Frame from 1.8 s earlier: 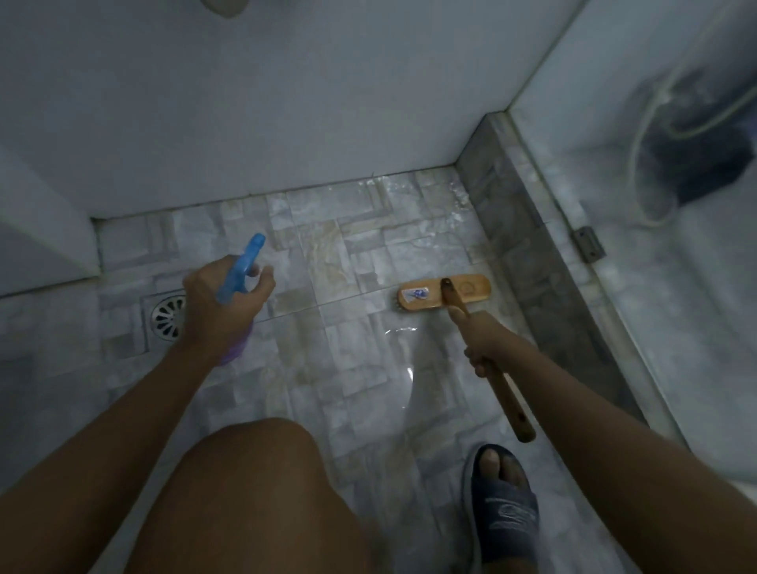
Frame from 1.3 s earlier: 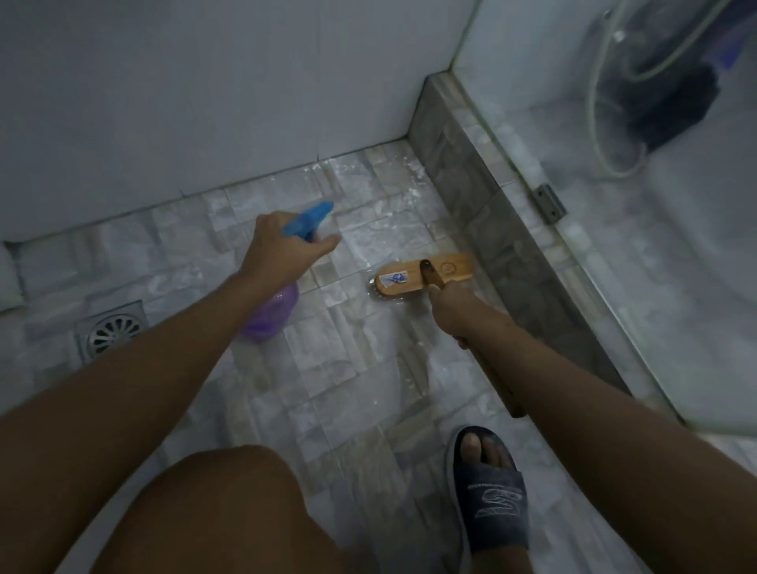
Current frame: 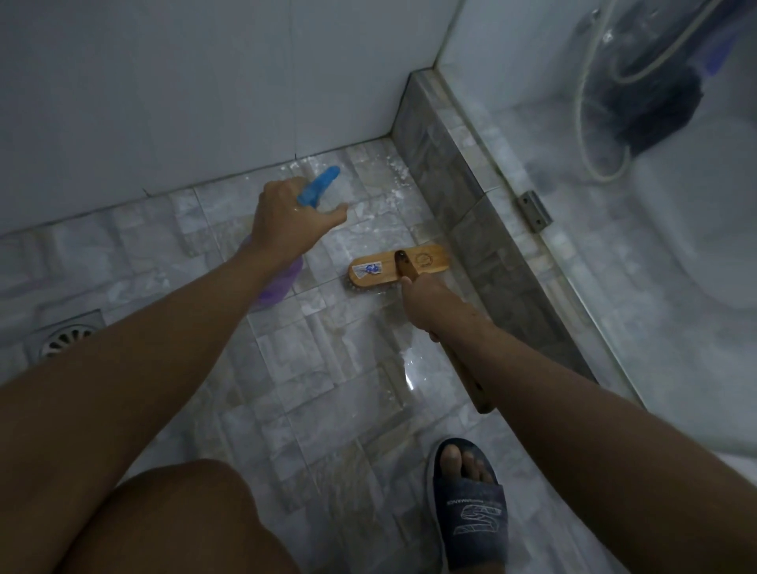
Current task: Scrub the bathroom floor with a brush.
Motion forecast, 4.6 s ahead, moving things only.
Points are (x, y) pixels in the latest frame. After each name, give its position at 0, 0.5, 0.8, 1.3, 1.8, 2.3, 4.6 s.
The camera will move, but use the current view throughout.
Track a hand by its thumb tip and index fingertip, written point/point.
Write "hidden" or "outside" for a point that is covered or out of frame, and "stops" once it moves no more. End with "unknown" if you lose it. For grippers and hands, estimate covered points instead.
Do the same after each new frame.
wooden scrub brush: (409, 275) (408, 271) (407, 270) (408, 270) (405, 259) (368, 157) (295, 167)
purple spray bottle with blue nozzle: (290, 249) (282, 247) (282, 248) (284, 250) (231, 232) (210, 213) (96, 244)
left hand: (346, 201)/(310, 216) (348, 202)/(317, 217) (347, 206)/(320, 220) (357, 216)/(325, 225) (269, 174)/(252, 192) (223, 150)/(220, 162) (107, 169)/(103, 196)
right hand: (403, 277)/(412, 298) (402, 274)/(412, 294) (404, 273)/(412, 294) (401, 273)/(410, 294) (402, 260)/(410, 281) (378, 163)/(383, 166) (294, 169)/(301, 162)

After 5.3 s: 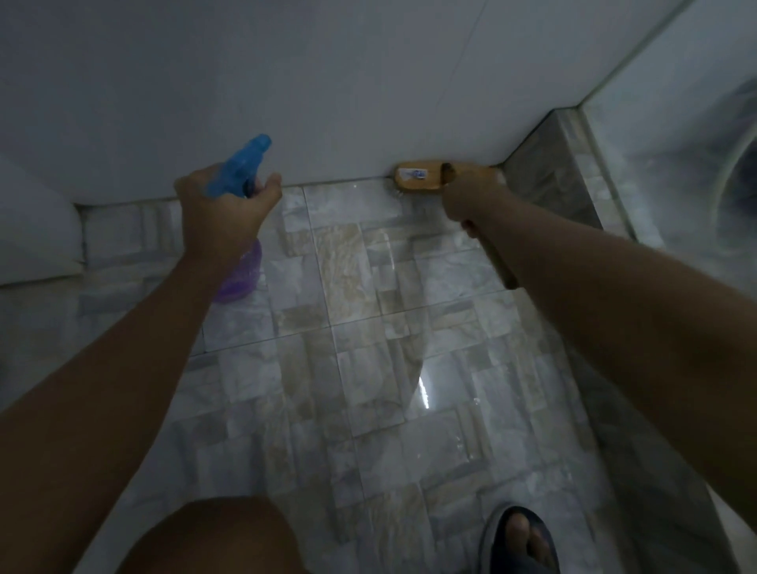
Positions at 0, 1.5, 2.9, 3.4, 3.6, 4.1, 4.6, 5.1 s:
wooden scrub brush: (452, 182) (425, 184) (476, 219) (491, 256) (498, 272) (515, 315) (515, 313) (509, 306)
purple spray bottle with blue nozzle: (237, 237) (232, 237) (232, 239) (263, 257) (275, 264) (304, 282) (281, 289) (250, 288)
right hand: (441, 200)/(453, 184) (422, 190)/(432, 176) (477, 236)/(477, 228) unknown

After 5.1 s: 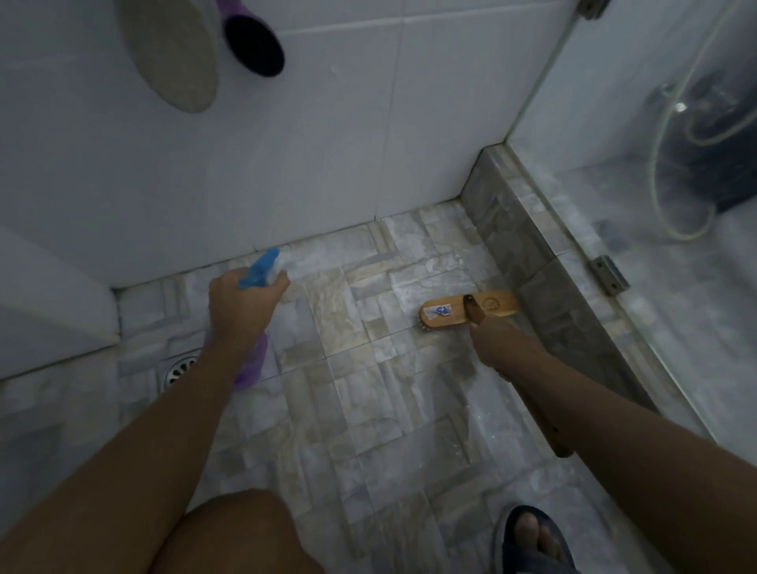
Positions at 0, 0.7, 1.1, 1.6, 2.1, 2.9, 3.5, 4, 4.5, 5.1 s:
wooden scrub brush: (477, 315) (339, 275) (313, 241) (303, 248) (403, 395) (469, 489) (522, 501) (548, 457) (545, 462) (590, 500)
purple spray bottle with blue nozzle: (248, 331) (201, 331) (199, 326) (198, 330) (196, 334) (280, 416) (329, 405) (417, 462) (415, 448) (400, 435)
left hand: (282, 271)/(263, 296) (215, 270)/(206, 291) (213, 268)/(207, 289) (211, 269)/(206, 292) (208, 273)/(205, 292) (352, 392)/(331, 401) (399, 371)/(422, 357) (541, 478)/(519, 426) (520, 425)/(473, 392) (491, 392)/(476, 373)
right hand: (482, 332)/(478, 336) (337, 284)/(343, 289) (310, 258)/(318, 260) (307, 266)/(317, 264) (414, 411)/(422, 406) (479, 516)/(485, 515) (519, 512)/(518, 528) (549, 445)/(537, 467) (542, 456)/(534, 448) (594, 514)/(586, 481)

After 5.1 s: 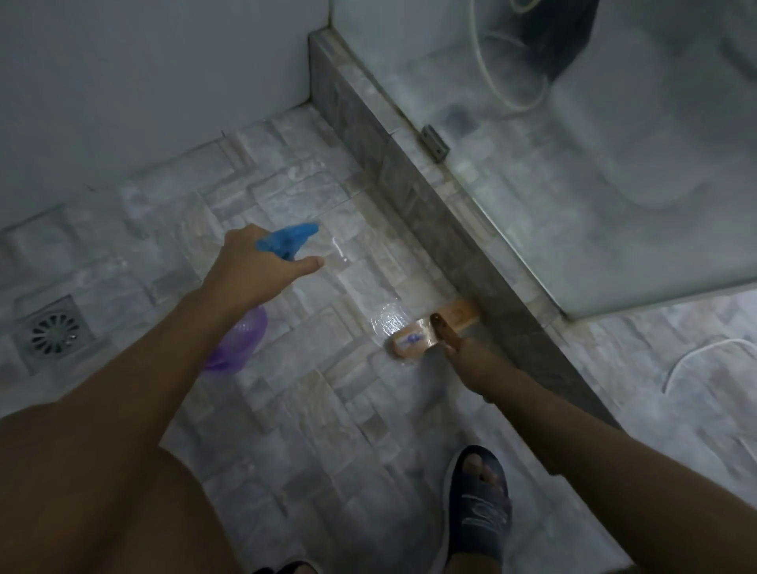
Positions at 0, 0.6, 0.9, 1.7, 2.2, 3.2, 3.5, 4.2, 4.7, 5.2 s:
wooden scrub brush: (446, 335) (395, 360) (429, 320) (425, 311) (425, 311) (425, 311) (423, 304) (377, 279) (340, 198) (363, 242)
purple spray bottle with blue nozzle: (247, 310) (277, 313) (287, 310) (280, 294) (279, 293) (286, 292) (285, 289) (241, 288) (230, 301) (211, 313)
left hand: (322, 256)/(311, 244) (353, 268)/(333, 262) (361, 281)/(336, 280) (355, 251)/(320, 262) (357, 248)/(324, 253) (364, 242)/(332, 255) (357, 233)/(324, 247) (293, 225)/(274, 237) (285, 231)/(263, 242) (283, 238)/(242, 247)
right hand: (447, 343)/(445, 323) (391, 373)/(399, 371) (430, 330)/(437, 335) (422, 319)/(432, 331) (423, 318)/(433, 328) (421, 319)/(430, 329) (422, 313)/(428, 324) (383, 286)/(385, 293) (346, 216)/(351, 221) (361, 245)/(362, 256)

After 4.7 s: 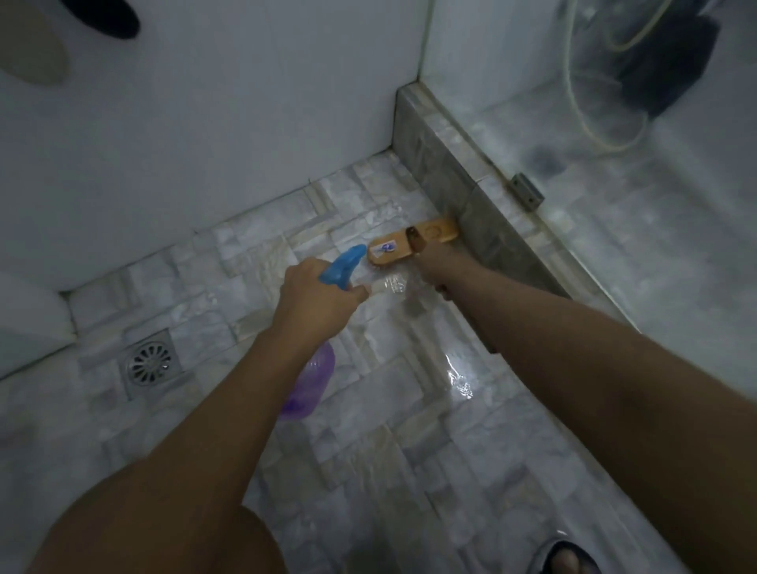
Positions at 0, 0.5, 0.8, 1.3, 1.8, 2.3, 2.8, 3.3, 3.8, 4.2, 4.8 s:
wooden scrub brush: (419, 245) (442, 292) (435, 270) (444, 283) (379, 176) (378, 190) (376, 235) (327, 242) (244, 238) (249, 304) (231, 321)
purple spray bottle with blue nozzle: (311, 353) (291, 363) (299, 350) (326, 300) (274, 278) (260, 278) (252, 282) (207, 344) (119, 399) (95, 413) (100, 411)
left hand: (369, 284)/(346, 294) (367, 290)/(324, 295) (374, 263)/(329, 264) (394, 222)/(343, 225) (308, 214)/(291, 243) (285, 223)/(275, 247) (272, 226)/(266, 248) (232, 274)/(220, 297) (135, 328)/(122, 353) (92, 346)/(91, 362) (97, 349)/(95, 369)
right hand: (424, 263)/(427, 268) (440, 296)/(440, 307) (435, 291)/(448, 306) (455, 312)/(455, 311) (382, 192)/(391, 202) (392, 209)/(398, 220) (390, 258)/(400, 265) (348, 264)/(356, 269) (266, 261)/(262, 245) (276, 327)/(290, 330) (258, 344)/(275, 348)

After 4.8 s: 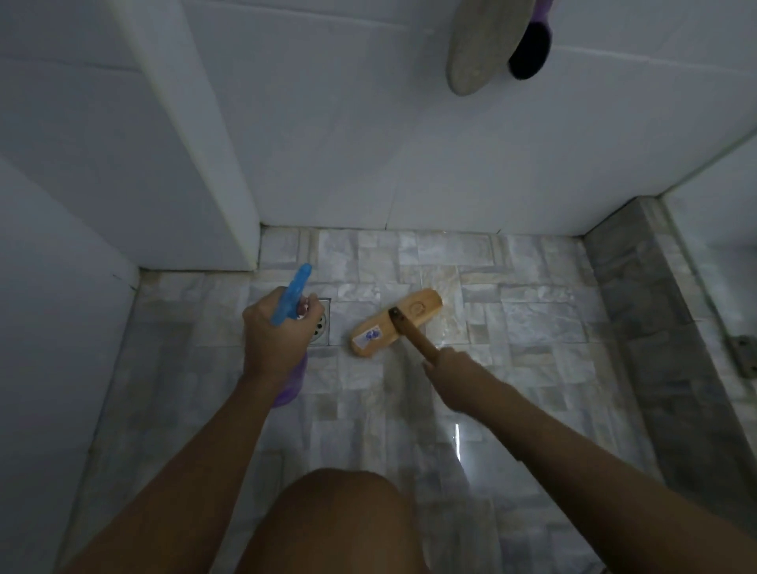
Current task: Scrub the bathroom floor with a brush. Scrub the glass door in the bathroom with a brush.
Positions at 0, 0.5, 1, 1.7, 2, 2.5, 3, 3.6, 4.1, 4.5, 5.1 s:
wooden scrub brush: (407, 328) (414, 325) (472, 345) outside hidden hidden hidden hidden hidden hidden hidden
purple spray bottle with blue nozzle: (285, 353) (288, 359) (365, 373) hidden hidden hidden hidden hidden hidden hidden hidden
left hand: (307, 298)/(299, 314) (306, 308)/(301, 321) (395, 319)/(388, 331) unknown
right hand: (424, 362)/(432, 373) (430, 358)/(441, 368) (483, 382)/(491, 396) outside unknown

